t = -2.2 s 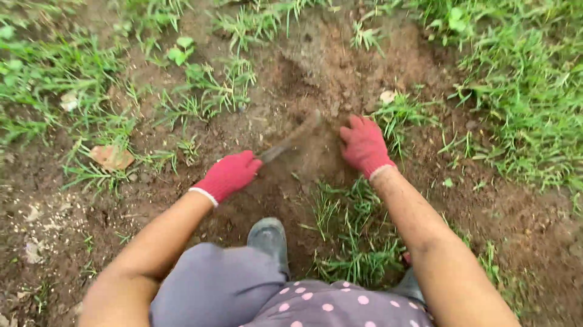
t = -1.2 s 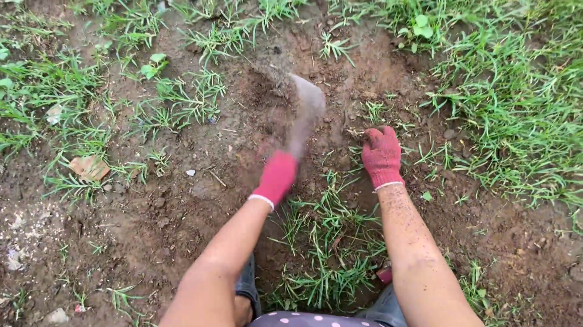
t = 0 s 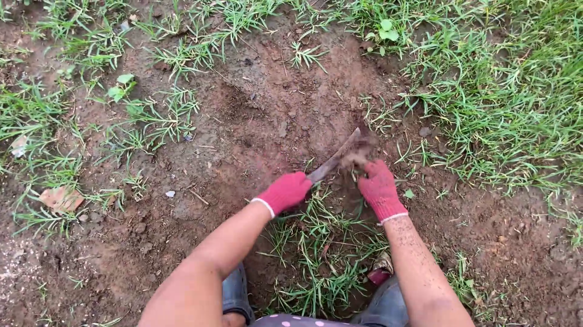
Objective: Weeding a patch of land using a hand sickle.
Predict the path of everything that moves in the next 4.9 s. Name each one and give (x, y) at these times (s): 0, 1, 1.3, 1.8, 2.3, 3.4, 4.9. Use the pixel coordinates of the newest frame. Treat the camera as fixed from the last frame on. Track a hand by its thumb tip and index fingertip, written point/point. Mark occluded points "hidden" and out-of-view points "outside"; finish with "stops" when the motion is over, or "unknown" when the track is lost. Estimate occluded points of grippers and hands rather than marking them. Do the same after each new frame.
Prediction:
curved metal hand sickle: (332, 162) (306, 128) (315, 119) (315, 93) (336, 151) (247, 112) (97, 269)
left hand: (311, 177)/(302, 185) (293, 163)/(286, 172) (296, 155)/(296, 159) (316, 136)/(312, 152) (317, 166)/(308, 174) (259, 146)/(262, 147) (127, 267)/(148, 270)
right hand: (363, 178)/(358, 172) (400, 160)/(404, 160) (401, 153)/(404, 152) (429, 141)/(430, 141) (433, 138)/(433, 139) (315, 191)/(332, 169) (228, 202)/(225, 176)

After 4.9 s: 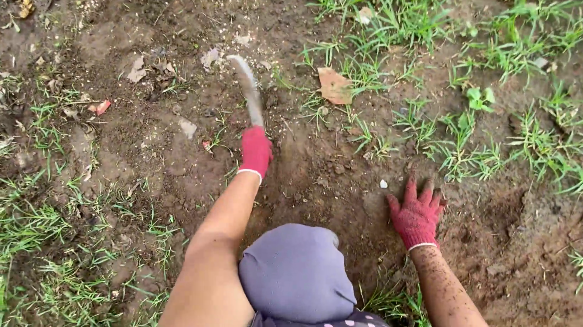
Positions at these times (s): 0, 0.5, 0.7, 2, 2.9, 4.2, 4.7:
curved metal hand sickle: (251, 97) (307, 137) (265, 83) (309, 110) (303, 82) (338, 125) (355, 114)
flat orange-brown shard: (334, 86) (334, 86) (334, 86) (323, 63) hidden outside outside
left hand: (269, 126)/(272, 146) (297, 153)/(291, 154) (272, 124)/(273, 132) (290, 144)/(284, 151) (293, 119)/(288, 130) (331, 129)/(317, 157) (335, 132)/(317, 149)

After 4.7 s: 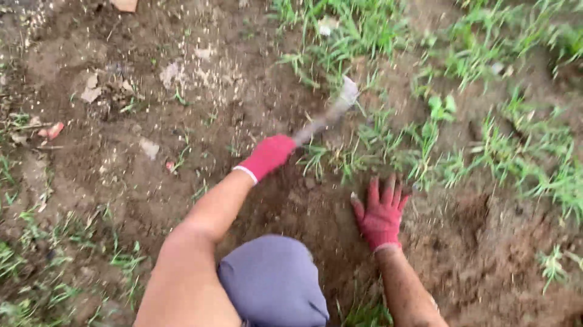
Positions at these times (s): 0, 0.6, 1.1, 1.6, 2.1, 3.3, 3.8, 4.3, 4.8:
curved metal hand sickle: (323, 120) (304, 142) (328, 162) (254, 108) (305, 170) (324, 202) (289, 122) (334, 136) (357, 181)
left hand: (305, 138)/(290, 155) (302, 138)/(293, 168) (298, 171)/(293, 173) (255, 144)/(256, 163) (289, 195)/(279, 198) (292, 198)/(284, 200) (280, 161)/(272, 173) (312, 161)/(304, 171) (332, 181)/(322, 185)
right hand: (354, 199)/(376, 178) (352, 201)/(375, 181) (352, 202)/(375, 182) (355, 203)/(376, 181) (355, 203)/(378, 181) (370, 200)/(402, 184) (373, 204)/(401, 188) (373, 201)/(401, 183) (377, 198)/(407, 183)

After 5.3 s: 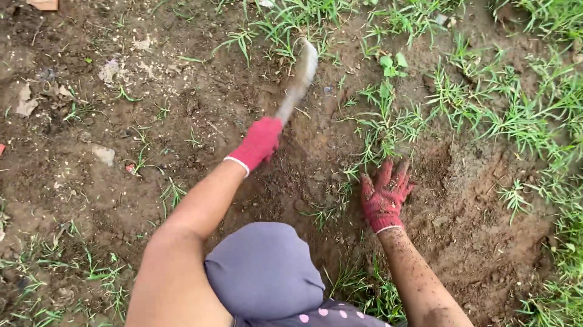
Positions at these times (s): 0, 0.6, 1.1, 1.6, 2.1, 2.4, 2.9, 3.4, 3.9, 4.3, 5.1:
curved metal hand sickle: (296, 89) (325, 141) (307, 89) (334, 93) (344, 109) (349, 138) (308, 66) (303, 109) (290, 90) (274, 75) (261, 69)
left hand: (282, 124)/(281, 140) (301, 156)/(294, 163) (292, 142)/(289, 146) (310, 126)/(305, 134) (317, 126)/(312, 130) (315, 147)/(323, 143) (268, 83)/(274, 75) (300, 141)/(303, 134) (289, 131)/(285, 114) (277, 118)/(267, 104) (272, 128)/(267, 123)
right hand: (361, 176)/(388, 159) (365, 174)/(394, 157) (372, 173)/(403, 157) (374, 172)/(405, 156) (377, 171)/(406, 156) (374, 162)/(405, 144) (365, 151)/(392, 131) (366, 150)/(393, 126) (368, 149)/(397, 126) (367, 153)/(394, 131) (366, 152)/(394, 130)

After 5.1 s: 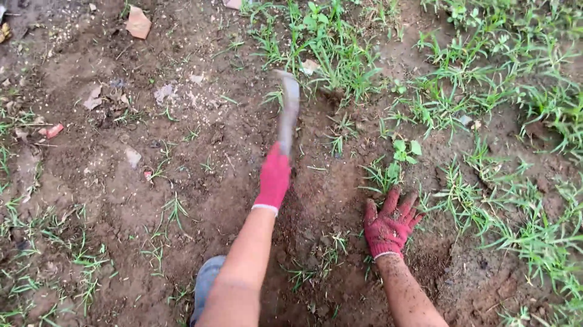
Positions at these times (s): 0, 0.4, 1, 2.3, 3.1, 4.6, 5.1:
curved metal hand sickle: (289, 114) (268, 107) (323, 139) (309, 131) (363, 143) (358, 203) (323, 153)
small broad-leaved weed: (406, 151) (406, 151) (406, 151) (406, 151) (392, 111) (425, 177) (412, 190)
left hand: (287, 162)/(283, 158) (278, 144)/(273, 134) (300, 162)/(311, 159) (317, 174)/(316, 167) (339, 179)/(337, 166) (329, 199)/(334, 203) (296, 178)/(292, 193)
right hand: (367, 203)/(396, 188) (366, 202)/(394, 187) (366, 203)/(394, 188) (367, 201)/(396, 185) (368, 206)/(398, 191) (374, 206)/(406, 195) (367, 207)/(380, 192)

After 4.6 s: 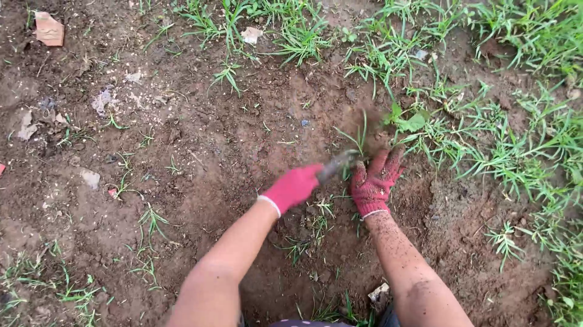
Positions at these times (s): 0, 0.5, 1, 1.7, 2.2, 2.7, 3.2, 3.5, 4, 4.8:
curved metal hand sickle: (339, 163) (293, 114) (290, 108) (303, 106) (315, 126) (342, 107) (362, 178) (347, 124) (335, 201) (315, 157)
small broad-leaved weed: (406, 120) (394, 137) hidden hidden (427, 200) (380, 230) stops
left hand: (308, 165)/(315, 167) (269, 148)/(269, 164) (281, 159)/(278, 166) (288, 151)/(283, 171) (283, 153)/(274, 159) (315, 154)/(310, 160) (331, 181)/(321, 183) (319, 158)/(313, 170) (303, 197)/(293, 200) (281, 176)/(271, 184)
right hand: (357, 160)/(388, 142) (349, 163)/(361, 145) (362, 183)/(366, 176) (364, 199)/(366, 192) (366, 169)/(383, 154) (370, 196)/(375, 192) (345, 225)/(351, 219) (320, 246)/(321, 236) stops

